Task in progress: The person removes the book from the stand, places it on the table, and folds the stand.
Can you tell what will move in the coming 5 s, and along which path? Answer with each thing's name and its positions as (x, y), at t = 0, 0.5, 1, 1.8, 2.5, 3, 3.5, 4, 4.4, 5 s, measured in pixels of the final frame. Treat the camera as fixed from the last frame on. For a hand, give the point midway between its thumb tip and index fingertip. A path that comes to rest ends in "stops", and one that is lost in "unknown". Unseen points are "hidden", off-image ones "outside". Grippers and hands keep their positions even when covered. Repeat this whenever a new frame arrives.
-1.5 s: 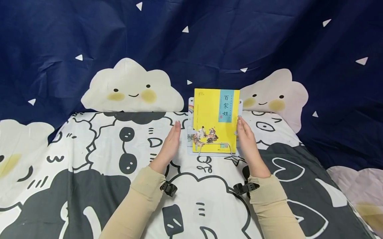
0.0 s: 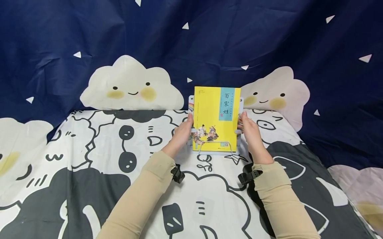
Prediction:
yellow book: (216, 119) (216, 118) (217, 113) (215, 95) (216, 97) (208, 102) (199, 109) (190, 114) (179, 119) (164, 127)
left hand: (198, 117) (200, 119) (199, 115) (195, 104) (195, 105) (188, 110) (178, 115) (166, 117) (157, 121) (144, 126)
right hand: (247, 113) (246, 113) (244, 111) (244, 97) (245, 97) (237, 103) (230, 109) (220, 115) (211, 116) (194, 124)

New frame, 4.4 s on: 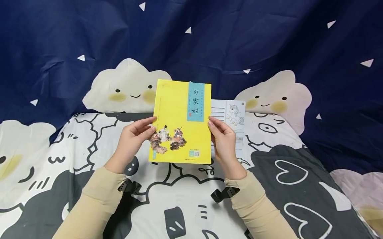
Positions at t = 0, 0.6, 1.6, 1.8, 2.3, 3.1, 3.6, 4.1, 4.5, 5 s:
yellow book: (182, 121) (167, 129) (146, 137) (142, 138) (137, 141) (128, 146) (126, 150) stops
left hand: (160, 124) (147, 129) (127, 137) (125, 139) (120, 142) (111, 145) (111, 149) (110, 151) (111, 143) (125, 132)
right hand: (213, 119) (197, 127) (175, 137) (171, 139) (164, 142) (153, 152) (153, 155) (152, 156) (159, 150) (171, 138)

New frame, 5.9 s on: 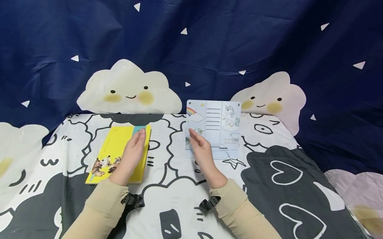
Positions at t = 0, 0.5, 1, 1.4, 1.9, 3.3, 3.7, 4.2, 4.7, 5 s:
left hand: (147, 128) (166, 129) (181, 130) (186, 131) (191, 132) (189, 129) (188, 129) (192, 137) (198, 140) unknown
right hand: (195, 133) (212, 130) (227, 127) (241, 124) (247, 127) (246, 135) (245, 136) (245, 135) (242, 136) (241, 140)

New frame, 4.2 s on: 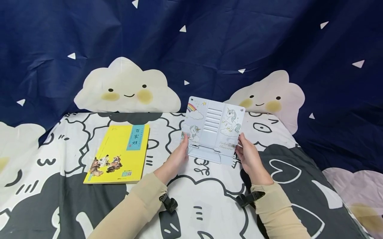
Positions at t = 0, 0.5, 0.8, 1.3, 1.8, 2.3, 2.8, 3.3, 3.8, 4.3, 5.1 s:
light blue unicorn book stand: (212, 129) (212, 130) (214, 130) (214, 131) (214, 132) (214, 132) (218, 132) (222, 133) (225, 134) (226, 134) (221, 133)
right hand: (244, 134) (242, 135) (241, 139) (236, 144) (235, 143) (237, 142) (239, 144) (237, 149) (233, 154) (237, 150) (241, 136)

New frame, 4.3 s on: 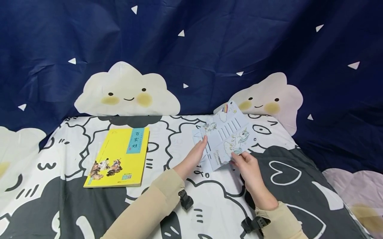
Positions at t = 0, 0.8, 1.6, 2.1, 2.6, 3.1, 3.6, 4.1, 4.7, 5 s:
light blue unicorn book stand: (225, 136) (220, 134) (211, 131) (210, 130) (211, 132) (211, 133) (211, 133) (211, 133) (213, 131) (218, 132)
left hand: (209, 138) (212, 138) (219, 130) (220, 130) (216, 130) (213, 134) (214, 134) (216, 135) (220, 137) (222, 140)
right hand: (236, 151) (240, 138) (222, 141) (218, 147) (233, 135) (237, 140) (227, 151) (228, 138) (230, 128) (239, 126)

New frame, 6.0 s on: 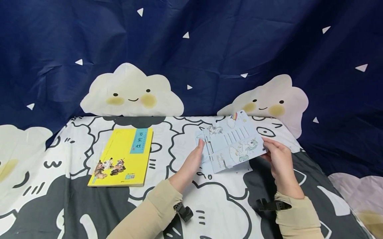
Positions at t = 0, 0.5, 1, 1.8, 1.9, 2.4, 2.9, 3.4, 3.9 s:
light blue unicorn book stand: (231, 143) (230, 146) (229, 148) stops
left hand: (207, 140) (201, 140) (200, 142) (199, 142) (198, 142) (197, 140) (198, 141) (206, 143) (215, 157)
right hand: (266, 140) (263, 149) (263, 158) (261, 160) stops

